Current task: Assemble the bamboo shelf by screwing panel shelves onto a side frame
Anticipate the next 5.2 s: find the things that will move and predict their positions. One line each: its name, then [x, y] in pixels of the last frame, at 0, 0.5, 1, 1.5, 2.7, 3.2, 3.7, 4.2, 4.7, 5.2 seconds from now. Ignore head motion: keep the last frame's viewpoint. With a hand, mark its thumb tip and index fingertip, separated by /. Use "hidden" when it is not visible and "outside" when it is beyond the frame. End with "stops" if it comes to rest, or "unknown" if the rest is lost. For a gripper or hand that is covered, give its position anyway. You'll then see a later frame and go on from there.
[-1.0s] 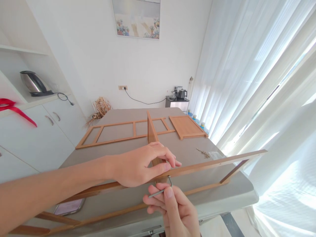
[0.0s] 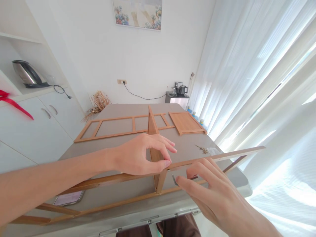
metal hex key: [176, 182] [172, 178] [173, 177] [172, 177] [167, 176] [167, 173] [173, 177] [173, 176] [176, 177] [173, 177]
bamboo shelf panel: [153, 128] [151, 125] [149, 125] [147, 125] [151, 124] [155, 123] [154, 124] [153, 126] [157, 124] [155, 124]
left hand: [167, 165]/[169, 166] [170, 165]/[177, 163] [170, 164]/[178, 166] [170, 162]/[178, 165] [169, 162]/[176, 165] [171, 162]/[177, 167] [171, 163]/[175, 168] [158, 157]/[175, 160] [167, 162]/[169, 167] [162, 154]/[167, 162]
right hand: [198, 182]/[181, 187] [196, 177]/[179, 184] [198, 179]/[176, 181] [185, 183]/[176, 185] [171, 175]/[169, 175] [168, 177]/[170, 179] [177, 174]/[174, 174] [178, 174]/[178, 180] [185, 176]/[186, 183] [184, 175]/[183, 182]

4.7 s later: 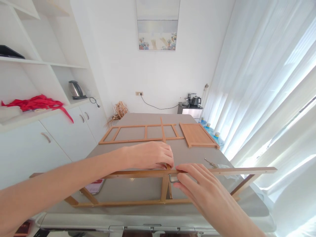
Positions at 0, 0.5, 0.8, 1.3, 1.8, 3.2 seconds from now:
metal hex key: [174, 181] [172, 180] [172, 184] [175, 195] [175, 193] [171, 181]
small metal screw: [169, 175] [170, 174] [170, 175] [172, 185] [172, 183] [171, 176]
left hand: [169, 168]/[171, 173] [166, 161]/[170, 169] [167, 160]/[168, 169] [168, 164]/[169, 174] [166, 161]/[168, 171] [166, 158]/[167, 169]
right hand: [181, 181]/[182, 187] [181, 180]/[180, 187] [182, 185]/[182, 192] [184, 195]/[182, 196] [184, 193]/[183, 189] [178, 188]/[173, 187]

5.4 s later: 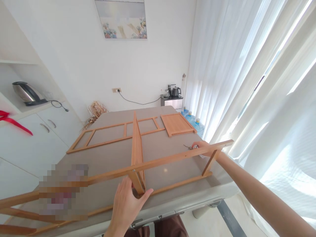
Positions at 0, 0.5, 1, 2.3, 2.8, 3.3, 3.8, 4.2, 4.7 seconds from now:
bamboo ladder side frame: [138, 182] [142, 181] [144, 181] [148, 205] [149, 207] [143, 205] [143, 188] [143, 183] [140, 180]
bamboo shelf panel: [137, 145] [140, 145] [141, 145] [150, 153] [148, 153] [144, 154] [142, 146] [141, 145] [139, 143]
left hand: [148, 187]/[136, 185] [142, 185]/[141, 192] [141, 200]/[136, 196] [135, 192]/[140, 191] [137, 199]/[140, 195] [137, 198]/[141, 191] [138, 197]/[142, 194] [138, 196]/[144, 190] [140, 198]/[142, 188]

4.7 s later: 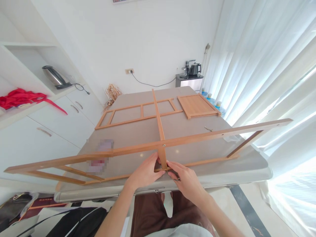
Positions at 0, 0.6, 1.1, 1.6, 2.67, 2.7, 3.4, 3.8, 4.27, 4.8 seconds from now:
metal hex key: hidden [184, 185] [172, 178] [167, 176] [167, 175] [167, 175] [167, 173] stops
bamboo ladder side frame: [162, 157] [164, 157] [166, 156] [167, 155] [168, 156] [168, 156] [168, 153] [164, 148] [163, 140] [166, 141]
bamboo shelf panel: [159, 122] [160, 122] [161, 122] [161, 122] [161, 122] [161, 122] [160, 120] [156, 114] [154, 107] [156, 109]
small metal screw: hidden [165, 170] [165, 170] [165, 171] [164, 172] [164, 172] [165, 170] [166, 168] [170, 166] [171, 167]
left hand: [164, 171]/[164, 164] [163, 171]/[163, 165] [162, 172]/[162, 164] [162, 173]/[161, 164] [162, 173]/[161, 165] [162, 173]/[161, 165] [163, 172]/[162, 164] [163, 170]/[164, 159] [167, 167]/[168, 156] [172, 168]/[172, 155]
right hand: [172, 172]/[166, 163] [185, 189]/[183, 189] [179, 181]/[175, 184] [174, 178]/[170, 180] [172, 177]/[169, 177] [172, 177]/[169, 177] [173, 176]/[170, 175] [173, 176]/[171, 174] [171, 175]/[168, 174] [172, 174]/[171, 171]

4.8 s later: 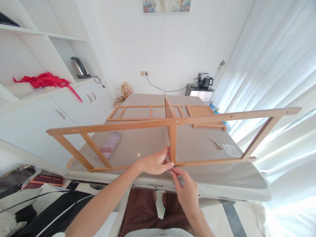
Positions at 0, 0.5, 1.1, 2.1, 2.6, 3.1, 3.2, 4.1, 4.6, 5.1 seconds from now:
metal hex key: [171, 170] [170, 169] [179, 167] [178, 170] [175, 169] [172, 168] [173, 167] [172, 166] [178, 168] [179, 170]
left hand: [176, 167]/[176, 157] [174, 150]/[174, 158] [176, 150]/[176, 157] [176, 149]/[175, 157] [174, 147]/[172, 158] [175, 145]/[174, 158] [175, 145]/[173, 158] [177, 146]/[173, 158] stops
right hand: [174, 174]/[173, 171] [175, 174]/[174, 172] [176, 169]/[175, 172] [181, 174]/[181, 170] [177, 172]/[178, 177] [175, 169]/[169, 171] [175, 169]/[170, 171] [172, 169]/[172, 170] [182, 166]/[182, 162] [180, 173]/[182, 170]

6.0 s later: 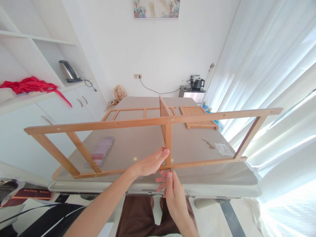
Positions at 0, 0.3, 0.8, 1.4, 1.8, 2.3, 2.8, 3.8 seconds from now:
metal hex key: [171, 171] [169, 172] [173, 179] [171, 172] [172, 172] [166, 174] [168, 172] [174, 173]
right hand: [169, 174]/[162, 177] [170, 174]/[161, 178] [176, 178]/[173, 178] [172, 178]/[170, 179] [174, 176]/[171, 178] [173, 171]/[171, 174] [170, 175]/[173, 174] [175, 175]/[177, 176]

